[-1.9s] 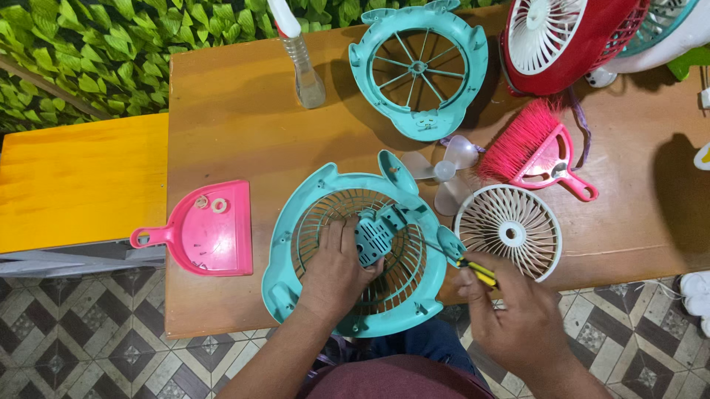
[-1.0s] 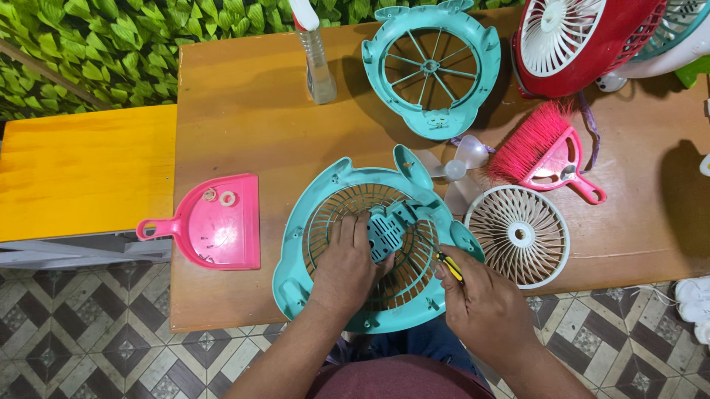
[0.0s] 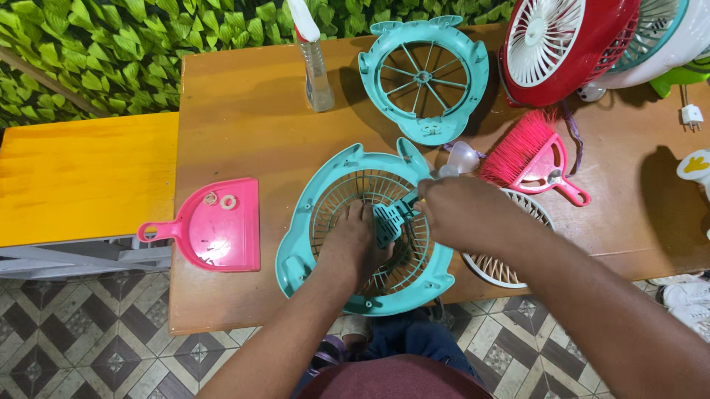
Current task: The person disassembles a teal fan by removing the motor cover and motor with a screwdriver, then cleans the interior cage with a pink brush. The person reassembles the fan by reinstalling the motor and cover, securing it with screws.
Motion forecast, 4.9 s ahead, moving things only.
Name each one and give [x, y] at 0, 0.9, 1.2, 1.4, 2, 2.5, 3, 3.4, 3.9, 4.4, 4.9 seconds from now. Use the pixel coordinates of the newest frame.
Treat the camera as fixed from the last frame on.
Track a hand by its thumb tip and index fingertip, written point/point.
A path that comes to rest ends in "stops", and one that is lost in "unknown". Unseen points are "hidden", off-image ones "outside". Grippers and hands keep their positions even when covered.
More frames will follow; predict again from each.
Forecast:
left hand: [391, 247]/[366, 209] [410, 223]/[410, 207] [403, 217]/[403, 218] [407, 212]/[407, 215] [399, 219]/[402, 215] [415, 215]/[407, 214] stops
right hand: [421, 209]/[431, 201] [432, 215]/[411, 204] [413, 209]/[440, 209] [433, 216]/[435, 205] [425, 203]/[427, 196] [442, 213]/[417, 197] [432, 208]/[416, 184] [431, 209]/[428, 195] [425, 221]/[429, 199] [440, 210]/[427, 193] [431, 214]/[417, 191]

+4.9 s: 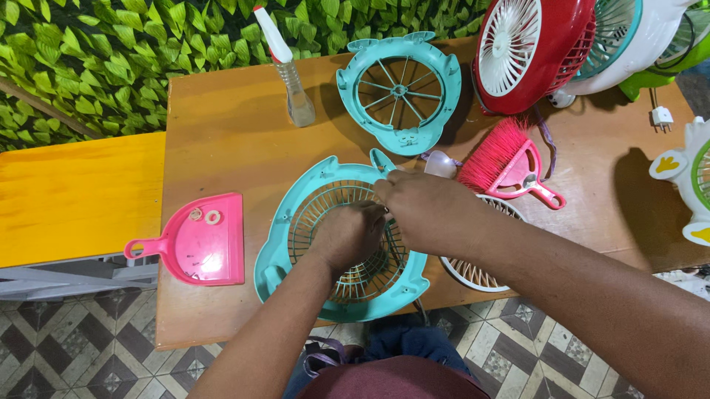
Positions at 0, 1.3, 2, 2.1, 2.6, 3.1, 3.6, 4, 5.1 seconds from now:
yellow and black screwdriver: hidden hidden [389, 200] [390, 199] [393, 197] [458, 170] [404, 206] [417, 219] [353, 227]
teal fan housing with wire cage and motor: [344, 241] [343, 241] [347, 239] [346, 239] [344, 242] [355, 243] [344, 247] [341, 243] [364, 234]
left hand: [384, 220]/[384, 218] [382, 216]/[379, 217] [386, 218]/[386, 217] [382, 219]/[381, 218] [383, 215]/[378, 215] [209, 219]/[262, 190] [300, 258]/[252, 229] [297, 278]/[265, 263] [313, 272]/[280, 249]
right hand: [398, 218]/[384, 198] [384, 206]/[416, 197] [402, 210]/[387, 187] [380, 209]/[387, 179] [381, 207]/[388, 201] [478, 133]/[447, 148] [391, 210]/[403, 196] [408, 224]/[426, 224] [339, 233]/[358, 232]

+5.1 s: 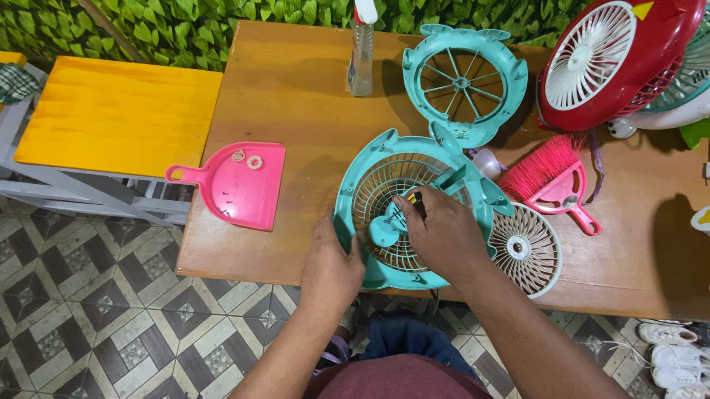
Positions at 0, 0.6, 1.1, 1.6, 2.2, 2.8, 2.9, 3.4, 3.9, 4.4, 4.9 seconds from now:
left hand: [356, 237]/[327, 208] [357, 236]/[328, 208] [359, 233]/[330, 206] [358, 231]/[329, 205] [371, 227]/[383, 225] [383, 213]/[380, 216] [382, 213]/[383, 214] [384, 214]/[383, 209] [384, 215]/[376, 210] [385, 213]/[385, 211] [371, 218]/[371, 215]
right hand: [399, 202]/[414, 207] [401, 206]/[426, 218] [402, 224]/[414, 217] [427, 223]/[424, 220] [388, 225]/[397, 218] [403, 218]/[402, 207] [394, 212]/[404, 201] [406, 214]/[388, 193] [399, 215]/[387, 194] [400, 216]/[385, 187] [396, 218]/[384, 189]

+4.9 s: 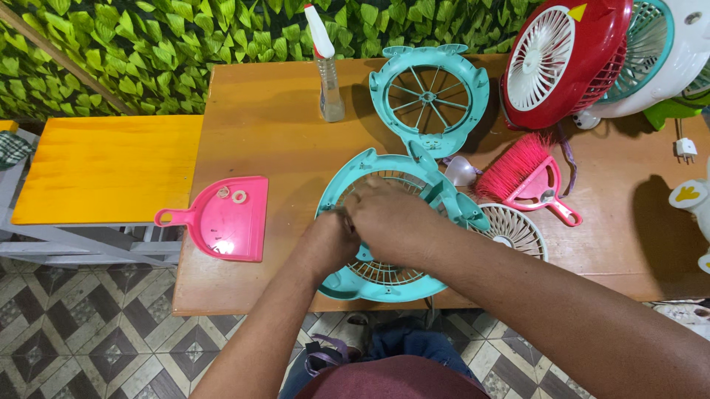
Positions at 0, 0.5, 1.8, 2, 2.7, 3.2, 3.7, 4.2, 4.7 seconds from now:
left hand: [352, 231]/[352, 229] [358, 232]/[357, 228] [344, 253]/[353, 231] [345, 252]/[353, 231] [347, 246]/[356, 233] [354, 262]/[363, 260] [355, 250]/[362, 251] [359, 248]/[362, 243] [357, 243]/[359, 239]
right hand: [370, 229]/[354, 204] [372, 230]/[367, 213] [381, 226]/[399, 229] [381, 225]/[399, 230] [378, 256]/[373, 242] [353, 266]/[363, 236] [376, 256]/[369, 235] [375, 258]/[360, 230] [364, 251]/[374, 231]

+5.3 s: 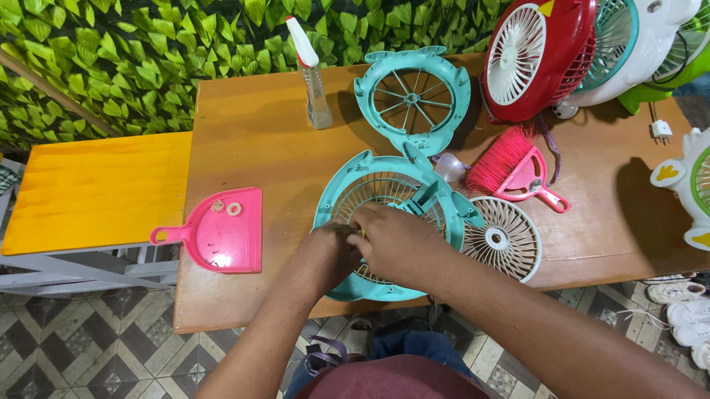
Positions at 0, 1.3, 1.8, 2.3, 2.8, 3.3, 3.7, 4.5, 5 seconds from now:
yellow and black screwdriver: hidden [474, 207] [503, 211] [483, 221] [476, 214] [404, 200] [393, 200] [385, 203] [385, 202]
left hand: [356, 248]/[356, 245] [370, 243]/[367, 234] [361, 239]/[364, 234] [360, 245]/[363, 233] [363, 240]/[363, 234] [329, 221]/[338, 235] [330, 227]/[344, 237] [347, 225]/[359, 240] [351, 244]/[350, 233]
right hand: [355, 241]/[361, 230] [489, 198]/[481, 196] [521, 205]/[514, 200] [503, 209]/[495, 208] [486, 205]/[479, 203] [391, 202]/[397, 196] [382, 204]/[390, 199] [374, 205]/[382, 200] [373, 203]/[381, 199]

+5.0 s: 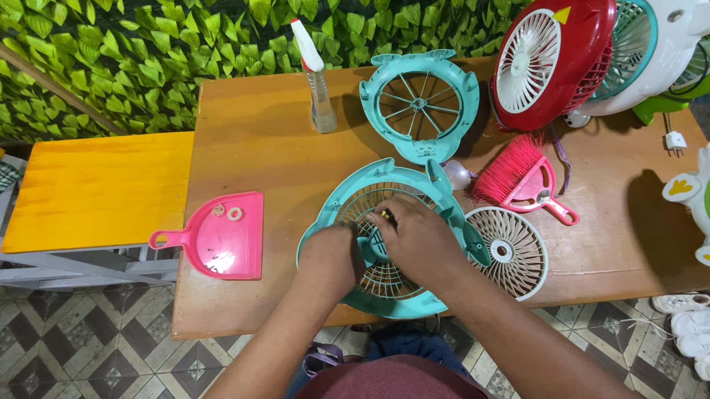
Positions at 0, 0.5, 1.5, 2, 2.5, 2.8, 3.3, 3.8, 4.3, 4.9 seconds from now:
yellow and black screwdriver: [384, 215] [450, 219] [451, 222] [450, 223] [461, 221] [458, 219] [453, 224] [459, 223] [539, 182] [502, 240]
left hand: [349, 254]/[349, 243] [359, 253]/[364, 245] [367, 251]/[365, 234] [367, 249]/[360, 238] [251, 230]/[259, 243] [212, 241]/[217, 252] [229, 248]/[228, 247] [233, 262]/[229, 257] [256, 248]/[238, 220] [418, 254]/[404, 205]
right hand: [371, 216]/[380, 212] [456, 212]/[454, 211] [460, 215]/[457, 214] [458, 216]/[455, 215] [473, 210]/[465, 215] [473, 208]/[467, 207] [468, 213]/[461, 214] [474, 211]/[468, 212] [562, 151]/[543, 167] [474, 236]/[476, 240]

